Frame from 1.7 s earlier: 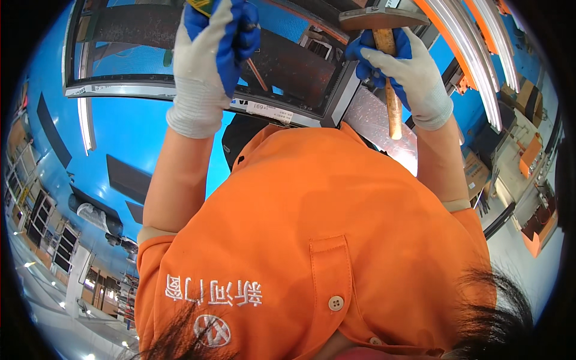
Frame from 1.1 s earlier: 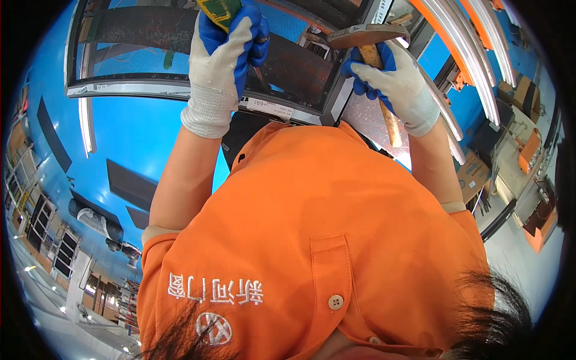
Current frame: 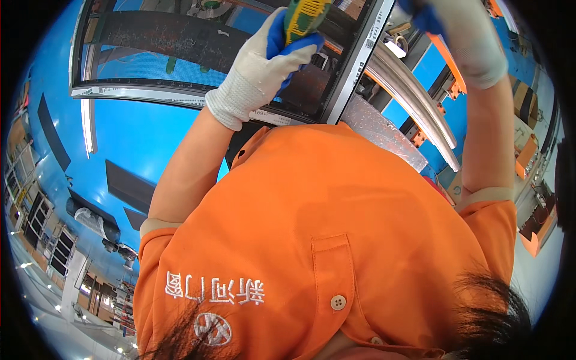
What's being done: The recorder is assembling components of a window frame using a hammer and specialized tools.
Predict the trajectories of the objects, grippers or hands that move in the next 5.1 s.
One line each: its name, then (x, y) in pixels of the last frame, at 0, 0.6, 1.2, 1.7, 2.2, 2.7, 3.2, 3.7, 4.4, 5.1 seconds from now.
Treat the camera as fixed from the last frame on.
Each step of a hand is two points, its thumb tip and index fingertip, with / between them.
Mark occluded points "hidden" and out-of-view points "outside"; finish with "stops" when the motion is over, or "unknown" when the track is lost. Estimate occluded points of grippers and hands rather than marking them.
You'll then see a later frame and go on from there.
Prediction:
wooden-handled hammer: (410, 41) (464, 16) (452, 7) (445, 6) (438, 5) (424, 9) (408, 14) (417, 9) (432, 2) (420, 20)
green and yellow screwdriver: (295, 43) (303, 37) (297, 35) (291, 35) (300, 35) (281, 31) (273, 33) (294, 35) (301, 33) (279, 20)
left hand: (314, 47)/(300, 13) (323, 42)/(310, 21) (321, 38)/(307, 21) (318, 37)/(303, 17) (323, 29)/(306, 14) (295, 26)/(295, 19) (277, 31)/(274, 13) (316, 29)/(297, 12) (325, 31)/(313, 24) (323, 21)/(315, 21)
right hand: outside/(380, 1) outside outside outside outside outside outside outside outside outside

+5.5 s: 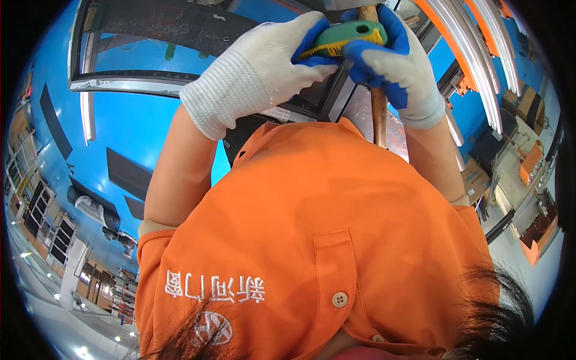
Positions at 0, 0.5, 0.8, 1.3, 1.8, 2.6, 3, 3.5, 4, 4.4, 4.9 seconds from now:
wooden-handled hammer: (372, 40) (399, 79) (395, 99) (363, 109) (363, 111) (363, 110) (362, 110) (363, 111) (362, 109) (360, 109) (366, 111)
green and yellow screwdriver: (311, 49) (316, 73) (230, 45) (188, 114) (256, 73) (273, 78) (274, 80) (259, 78) (256, 85) (184, 126) (255, 47)
window frame with mesh screen: (223, 16) (223, 16) (223, 16) (226, 22) (231, 22) (233, 22) (232, 23) (232, 22) (235, 22) (240, 22) (243, 15)
left hand: (331, 59)/(319, 31) (320, 88)/(325, 59) (247, 51)/(249, 33) (192, 118)/(203, 111) (252, 68)/(264, 70) (276, 80)/(293, 80) (280, 80)/(293, 81) (257, 77)/(269, 75) (255, 89)/(267, 82) (196, 135)/(197, 128) (273, 60)/(288, 52)
right hand: (348, 49)/(342, 16) (388, 71)/(379, 46) (383, 95)/(382, 78) (338, 105)/(352, 94) (340, 103)/(353, 95) (337, 103)/(352, 95) (337, 103)/(351, 95) (339, 102)/(353, 94) (337, 103)/(351, 93) (336, 103)/(349, 94) (342, 110)/(356, 98)

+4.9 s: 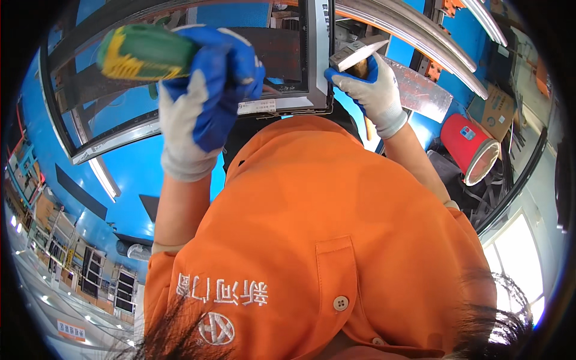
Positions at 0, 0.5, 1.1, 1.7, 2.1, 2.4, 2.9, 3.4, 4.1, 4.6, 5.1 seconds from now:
wooden-handled hammer: (359, 69) (371, 61) (372, 52) (371, 55) (363, 64) (359, 66) (350, 67) (350, 78) (418, 93) (391, 67) (372, 61)
green and yellow screwdriver: (184, 61) (229, 46) (257, 38) (235, 48) (245, 39) (249, 41) (165, 54) (226, 87) (386, 23) (337, 10) (309, 20)
window frame with mesh screen: (180, 34) (172, 28) (172, 28) (172, 28) (167, 32) (162, 38) (157, 42) (157, 46) stops
left hand: (208, 63)/(223, 47) (251, 59)/(244, 33) (280, 59)/(271, 20) (255, 77)/(235, 34) (271, 79)/(254, 18) (272, 77)/(261, 18) (200, 73)/(164, 33) (225, 91)/(219, 65) (182, 96)/(175, 65) (174, 102)/(158, 79) (157, 94)/(130, 83)
right hand: (333, 78)/(343, 60) (350, 72)/(356, 55) (351, 61)/(356, 46) (357, 62)/(357, 50) (348, 70)/(349, 59) (336, 75)/(341, 58) (328, 83)/(338, 56) (322, 85)/(323, 59) (404, 71)/(401, 48) (368, 62)/(362, 33) (350, 65)/(342, 33)

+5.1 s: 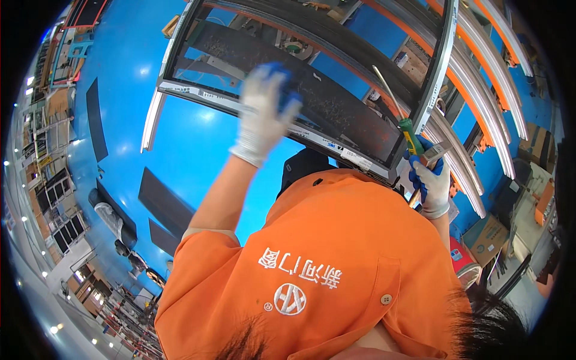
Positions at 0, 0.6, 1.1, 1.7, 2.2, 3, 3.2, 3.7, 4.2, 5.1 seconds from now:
wooden-handled hammer: (428, 166) (465, 150) (447, 141) (441, 146) (443, 148) (444, 148) (444, 147) (444, 146) (447, 145) hidden
green and yellow screwdriver: (405, 124) (422, 135) (385, 112) (386, 121) (397, 124) (399, 126) (395, 125) (397, 130) (403, 139) (407, 131)
left hand: (295, 102)/(285, 77) (419, 150)/(426, 128) (395, 118)/(400, 102) (393, 141)/(392, 101) (411, 137)/(405, 100) (407, 142)/(407, 103) (404, 147)/(401, 97) (406, 154)/(401, 102) (408, 158)/(412, 114) (416, 148)/(420, 119)
right hand: (415, 164)/(418, 141) (456, 149)/(455, 121) (439, 145)/(437, 128) (433, 152)/(433, 138) (433, 154)/(434, 141) (435, 153)/(435, 141) (435, 153)/(435, 140) (437, 151)/(436, 138) (443, 147)/(440, 136) (465, 116)/(461, 105)

